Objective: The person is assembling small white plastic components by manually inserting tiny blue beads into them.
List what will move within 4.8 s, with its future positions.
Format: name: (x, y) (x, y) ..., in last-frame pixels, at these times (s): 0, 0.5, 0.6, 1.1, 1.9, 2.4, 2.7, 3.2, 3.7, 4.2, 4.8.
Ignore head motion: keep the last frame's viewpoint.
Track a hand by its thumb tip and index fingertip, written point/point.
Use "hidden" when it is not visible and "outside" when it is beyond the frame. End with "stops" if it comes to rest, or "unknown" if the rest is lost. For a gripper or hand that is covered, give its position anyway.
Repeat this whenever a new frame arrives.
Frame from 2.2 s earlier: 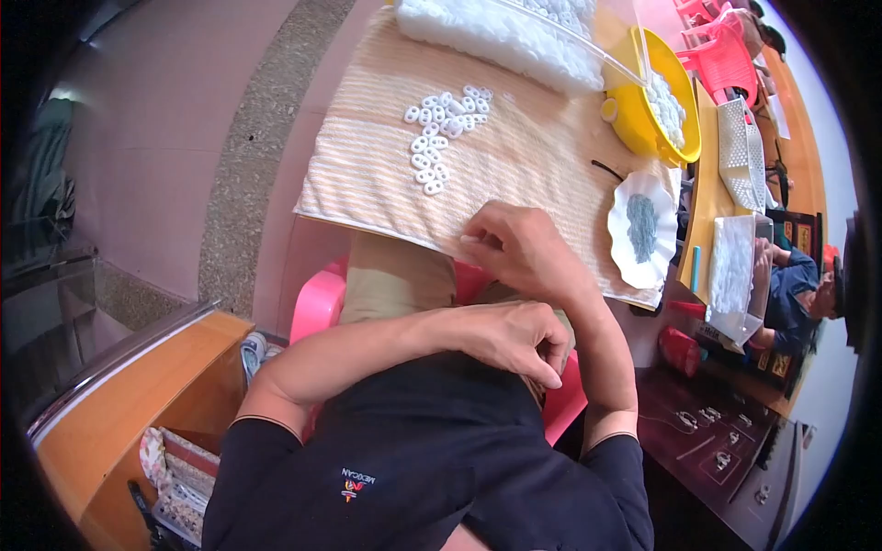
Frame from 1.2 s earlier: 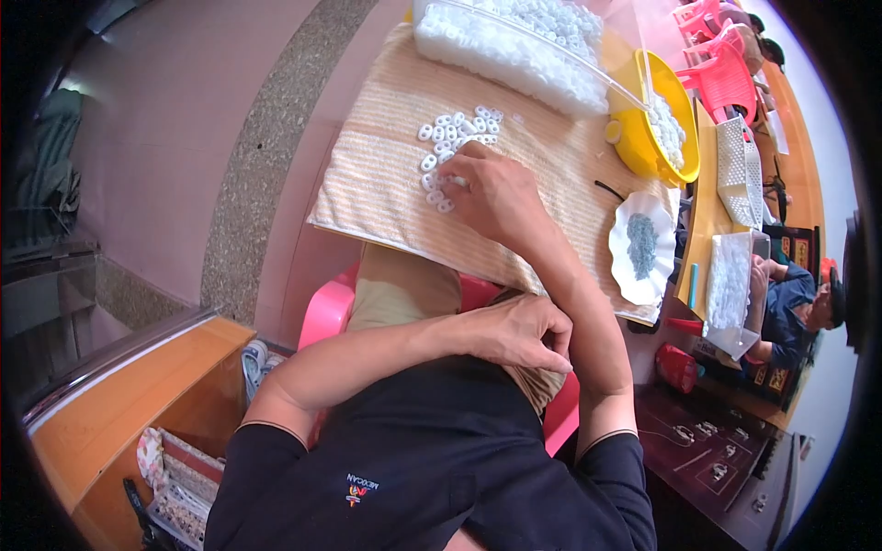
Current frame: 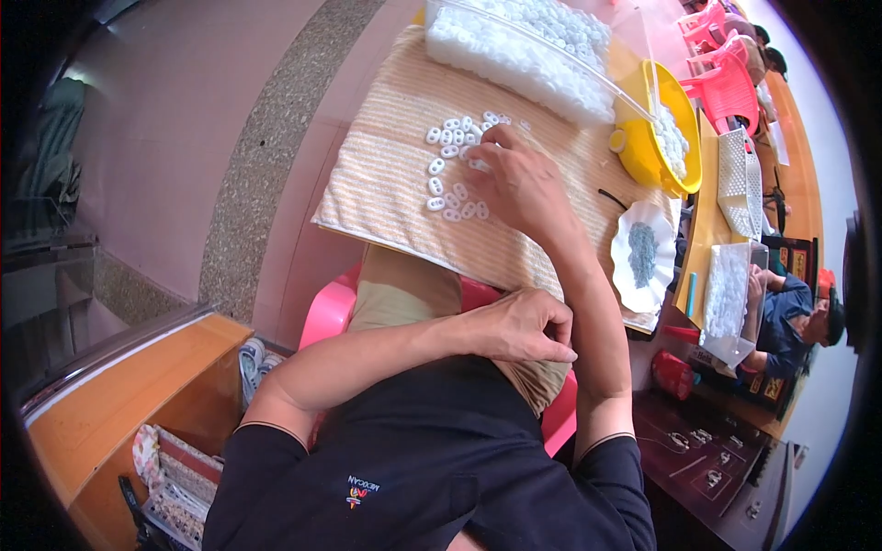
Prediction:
left hand: (566, 354)/(556, 342) (570, 347)/(559, 337) (571, 347)/(559, 339) (570, 339)/(555, 331) (573, 327)/(557, 324) (527, 207)/(526, 203) (523, 208)/(536, 210) (531, 230)/(536, 231) (544, 255)/(547, 248) stops
right hand: (481, 178)/(478, 160) (485, 175)/(482, 161) (491, 171)/(487, 160) (497, 167)/(497, 161) (501, 149)/(502, 148) (535, 192)/(533, 189) (532, 219)/(539, 209) (542, 248)/(551, 235) (559, 266)/(558, 254) (638, 270)/(641, 260) (638, 265)/(639, 260)

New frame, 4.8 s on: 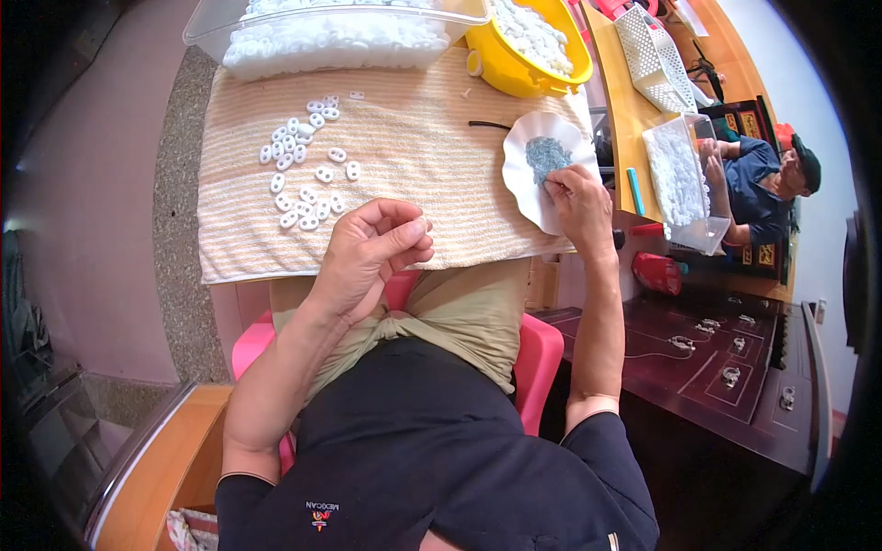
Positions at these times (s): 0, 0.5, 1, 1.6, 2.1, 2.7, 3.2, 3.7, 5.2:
right hand: (555, 185)/(554, 178) (551, 182)/(555, 175) (556, 173)/(559, 167) (443, 215)/(448, 202) (439, 218)/(436, 208) (438, 221)/(433, 219) (438, 213)/(432, 212) (436, 217)/(432, 215) (433, 217)/(434, 221)

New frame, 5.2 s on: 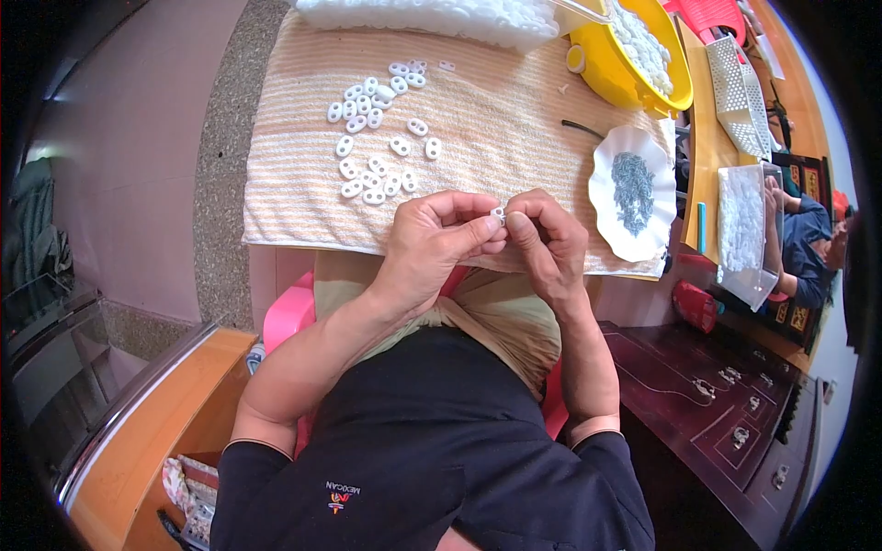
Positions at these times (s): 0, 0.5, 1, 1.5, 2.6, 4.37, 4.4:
small white plastic insert: (498, 214) (499, 218) (500, 211) (502, 216) (493, 195) (476, 184) (477, 185)
white oval two-hole shell: (418, 127) (418, 127) (418, 127) (418, 127) (418, 127) (504, 179) (504, 179)
tiny blue-grey metal spring: (504, 216) (507, 216) (509, 215) hidden (506, 194) (489, 188) (489, 189)
left hand: (492, 217)/(498, 208) (496, 224)/(498, 212) (494, 217)/(497, 207) (496, 221)/(498, 209) (478, 201)/(486, 184) (466, 187)/(468, 176) (467, 187)/(468, 176)
right hand: (511, 216)/(510, 220) (511, 218)/(511, 222) (520, 211)/(508, 217) (515, 218)/(510, 222) (490, 157)/(487, 152) (503, 193)/(499, 161) (503, 194)/(499, 162)

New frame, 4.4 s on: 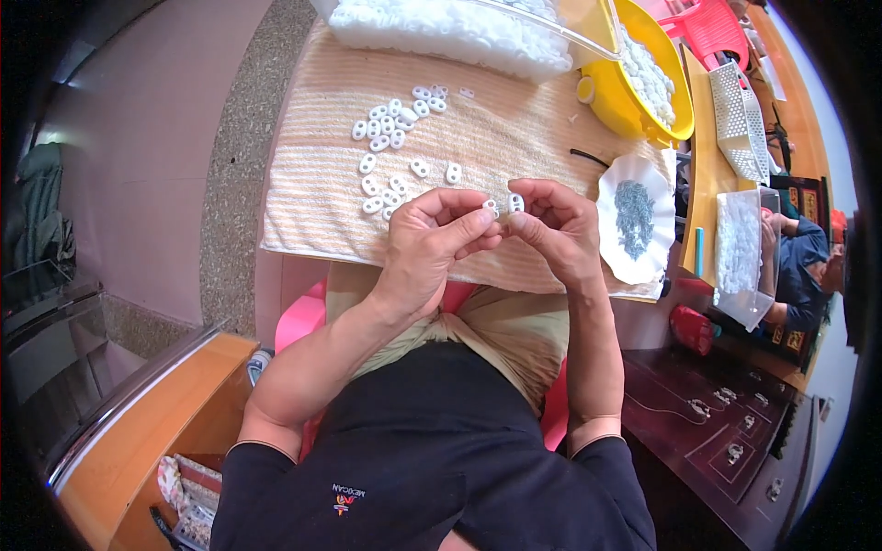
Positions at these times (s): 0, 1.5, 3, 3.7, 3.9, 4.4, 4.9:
small white plastic insert: (491, 208) (493, 214) (506, 227) hidden hidden hidden hidden
white oval two-hole shell: (515, 204) (507, 213) (514, 227) (511, 237) (514, 231) hidden hidden
left hand: (481, 210)/(483, 200) (486, 218)/(488, 208) (496, 226)/(491, 226) (495, 233)/(487, 238) (495, 228)/(491, 232) (509, 236)/(504, 240) (522, 250)/(512, 253)
right hand: (513, 218)/(510, 187) (507, 229)/(502, 196) (514, 250)/(510, 210) (504, 254)/(500, 223) (509, 245)/(508, 219) (644, 110)/(663, 86) (461, 174)/(456, 157)

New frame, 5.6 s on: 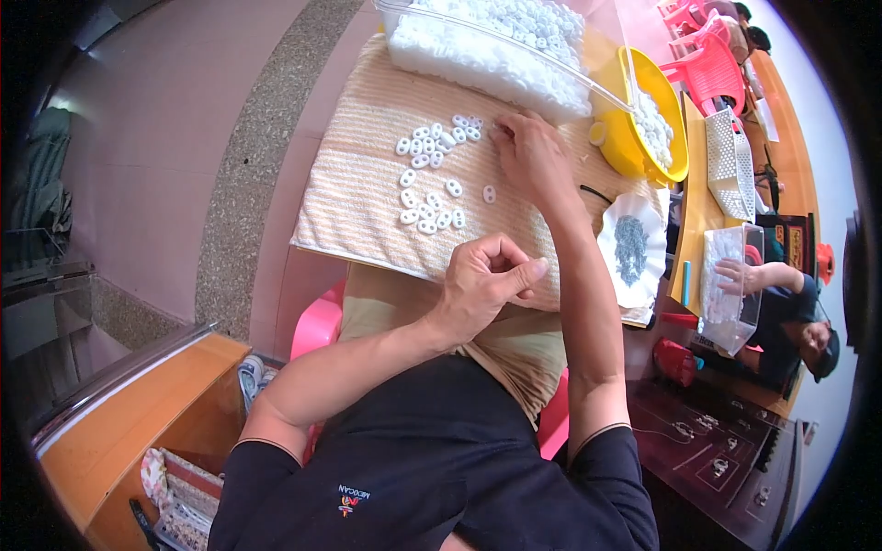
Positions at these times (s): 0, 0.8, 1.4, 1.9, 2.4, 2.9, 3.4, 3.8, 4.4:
small white plastic insert: (493, 129) (508, 220) (518, 243) (524, 252) stops
left hand: (541, 266)/(530, 272) (494, 214)/(511, 217) (505, 229)/(518, 225) (515, 244)/(519, 234) (515, 248)/(518, 239) unknown
right hand: (503, 133)/(506, 123) (505, 233)/(509, 217) (517, 253)/(522, 234) (604, 271)/(612, 257) (624, 277)/(623, 266) (619, 281)/(620, 270) (611, 289)/(616, 280) (606, 294)/(609, 283) (604, 293)/(607, 289)

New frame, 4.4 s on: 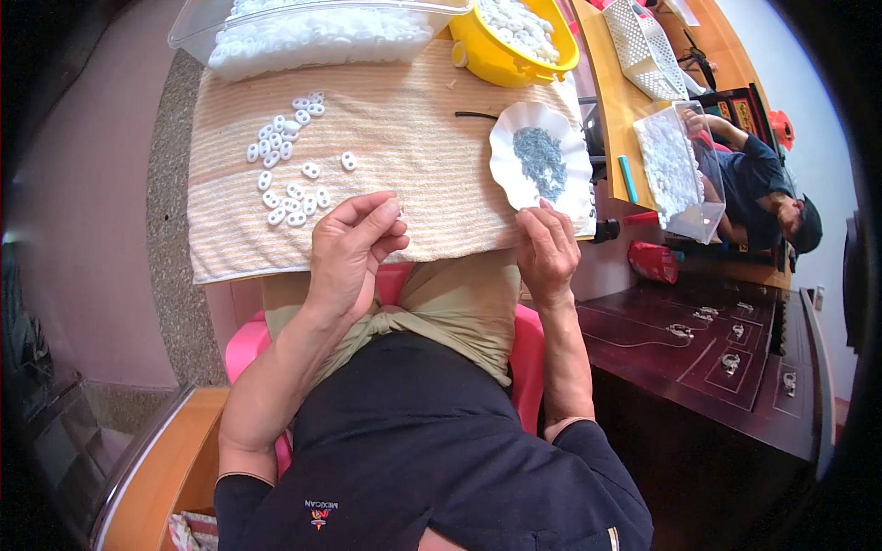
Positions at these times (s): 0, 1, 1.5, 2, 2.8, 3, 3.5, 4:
small white plastic insert: (401, 211) (425, 221) (417, 217) (409, 216) (411, 213) (412, 214) stops
left hand: (387, 207)/(391, 198) (414, 223)/(419, 217) (413, 222)/(419, 214) (402, 214)/(405, 207) (403, 215)/(411, 204) (404, 216)/(412, 205) (406, 219)/(414, 206) (410, 222)/(415, 211)
right hand: (525, 218)/(525, 213) (431, 234)/(435, 207) (425, 231)/(428, 216) (420, 232)/(418, 219) (428, 215)/(421, 208) (427, 216)/(420, 211) (429, 217)/(424, 214) (428, 218)/(424, 219)

